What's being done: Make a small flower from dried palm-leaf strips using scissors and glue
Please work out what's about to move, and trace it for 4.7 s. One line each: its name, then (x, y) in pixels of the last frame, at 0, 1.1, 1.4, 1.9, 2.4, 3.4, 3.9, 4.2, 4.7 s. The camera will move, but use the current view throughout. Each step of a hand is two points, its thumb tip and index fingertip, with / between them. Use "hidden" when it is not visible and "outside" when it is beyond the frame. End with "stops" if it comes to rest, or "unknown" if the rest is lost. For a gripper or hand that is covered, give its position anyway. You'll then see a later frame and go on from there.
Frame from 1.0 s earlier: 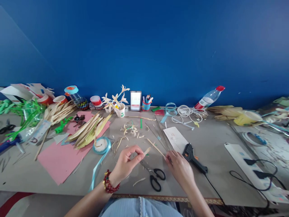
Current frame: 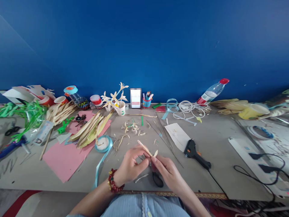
small palm-leaf petal: (155, 154) (151, 155) (149, 159) (148, 156) (149, 161) (150, 149) (151, 154) (151, 158) (149, 162)
wooden chopstick: (149, 153) (148, 148) (145, 155) (168, 147) (148, 154) (159, 151) (148, 154) (146, 158) (163, 174)
left hand: (148, 159)/(151, 163) (147, 158)/(146, 163) (146, 161)/(146, 165) (144, 157)/(142, 162) (145, 161)/(145, 165) (149, 156)/(147, 155) (150, 158)/(148, 160) (151, 163)/(149, 166) (148, 167)/(144, 169)
right hand: (153, 157)/(157, 172) (154, 157)/(152, 166) (150, 158)/(156, 175) (169, 150)/(170, 167) (154, 157)/(160, 177) (152, 149)/(154, 152) (150, 162)/(159, 171) (150, 162)/(161, 177) (163, 168)/(176, 192)

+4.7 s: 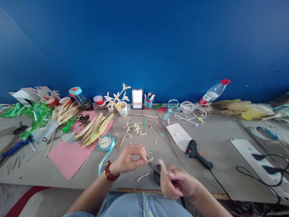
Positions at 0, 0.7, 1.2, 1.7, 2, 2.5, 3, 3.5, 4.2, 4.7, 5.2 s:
small palm-leaf petal: (150, 160) (150, 166) (151, 160) (149, 158) (148, 158) (149, 159) (146, 161) (148, 150) (150, 154) (151, 162) (150, 156)
wooden chopstick: (164, 171) (147, 163) (159, 151) (144, 158) (168, 159) (143, 157) (150, 149) (158, 148) (146, 151) (147, 158) (145, 153)
left hand: (149, 164)/(145, 167) (151, 168)/(147, 171) (150, 164)/(145, 167) (149, 164)/(147, 167) (147, 162)/(143, 166) (149, 164)/(147, 168) (143, 162)/(142, 164) (148, 154)/(146, 155) (146, 156)/(147, 160) (147, 161)/(146, 165) (147, 158)/(145, 162)
right hand: (164, 165)/(176, 188) (152, 163)/(165, 186) (152, 162)/(153, 162) (148, 161)/(157, 177) (166, 159)/(175, 179) (147, 160)/(155, 178) (150, 159)/(149, 157) (149, 151)/(152, 153) (151, 155)/(156, 167) (153, 158)/(163, 175) (149, 157)/(158, 171)

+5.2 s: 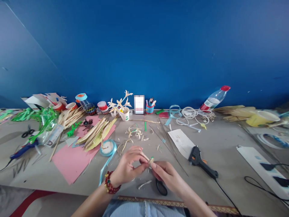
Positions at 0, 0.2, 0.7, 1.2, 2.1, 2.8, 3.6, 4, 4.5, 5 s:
small palm-leaf petal: (152, 162) (150, 163) (146, 148) hidden hidden hidden hidden hidden hidden hidden
wooden chopstick: (147, 159) (147, 162) (171, 154) (195, 166) (202, 169) (187, 160) (170, 156) (165, 177) stops
black-handled scissors: (160, 186) (160, 186) (160, 186) (160, 186) (160, 186) (160, 186) (160, 186) (154, 174) (160, 167) (160, 167)
short curved palm-leaf scrap: (144, 184) (144, 184) (144, 184) (144, 184) (144, 184) (144, 184) (144, 184) (144, 184) (132, 174) (121, 164)
left hand: (149, 164)/(147, 168) (148, 165)/(148, 169) (145, 148)/(144, 152) (147, 136)/(146, 139) (148, 137)/(147, 139) (141, 149)/(143, 152) (130, 160)/(133, 162) (135, 166)/(138, 168) (147, 180)/(145, 180) (121, 163)/(122, 165)
right hand: (151, 163)/(160, 178) (151, 162)/(161, 181) (170, 159)/(166, 158) (167, 165)/(163, 166) (170, 165)/(169, 166) (169, 165)/(168, 168) (171, 160)/(171, 157) (155, 177)/(153, 170) (161, 171)/(160, 164) (160, 170)/(160, 164)

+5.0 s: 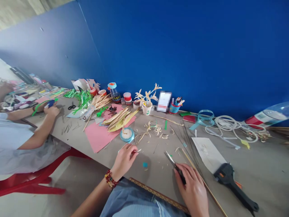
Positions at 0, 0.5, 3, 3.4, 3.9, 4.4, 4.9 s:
black-handled scissors: (177, 168) (178, 168) hidden (185, 174) stops
long palm-leaf strip: hidden hidden (136, 136) (162, 157) (174, 157) (172, 146) (172, 150)
left hand: (137, 151)/(137, 152) (139, 169)/(141, 162) (134, 138)/(133, 143) (161, 156)/(158, 161) (169, 150)/(166, 155) (175, 151)/(170, 150) (171, 155)/(169, 157)

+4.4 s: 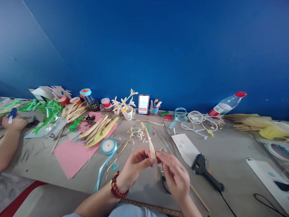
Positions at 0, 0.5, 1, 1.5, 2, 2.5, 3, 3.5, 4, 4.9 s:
long palm-leaf strip: (153, 154) (153, 157) (153, 158) (152, 158) (152, 159) (152, 160) (152, 160) (152, 160) (152, 160) (153, 152)
left hand: (155, 159)/(151, 159) (153, 162)/(152, 165) (152, 163)/(151, 164) (150, 165)/(150, 165) (151, 165)/(149, 167) (152, 165)/(150, 168) (151, 166)/(149, 169) (151, 165)/(149, 167) (150, 165)/(149, 168) (148, 164)/(148, 167)
right hand: (163, 161)/(156, 154) (155, 159)/(156, 162) (154, 161)/(158, 165) (153, 160)/(155, 163) (153, 163)/(157, 167) stops

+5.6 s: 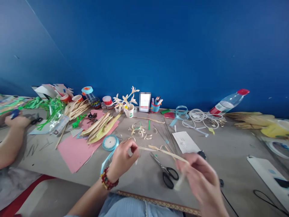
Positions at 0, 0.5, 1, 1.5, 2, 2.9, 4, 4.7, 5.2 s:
wooden chopstick: (171, 154) (171, 154) (171, 154) (171, 154) (171, 154) (174, 158) (156, 158) (165, 155) (153, 160)
long palm-leaf strip: (174, 157) (146, 156) (126, 154) (158, 171) (162, 158) (161, 144) (161, 153) (171, 157) (161, 162)
narrow palm-leaf strip: (139, 149) (110, 145) (119, 137) (120, 139) stops
left hand: (135, 149)/(135, 151) (107, 143)/(107, 150) (122, 145)/(123, 149) (157, 179)/(154, 182) (153, 166)/(150, 170) (147, 158)/(147, 163) (153, 167)/(152, 173) (147, 163)/(146, 169) (150, 170)/(150, 176)
right hand: (184, 164)/(187, 170) (148, 154)/(150, 157) (129, 153)/(128, 162) (159, 172)/(156, 167) (167, 152)/(170, 158) (183, 167)/(183, 171) (157, 164)/(161, 181) (167, 165)/(162, 176) (155, 167)/(159, 183)

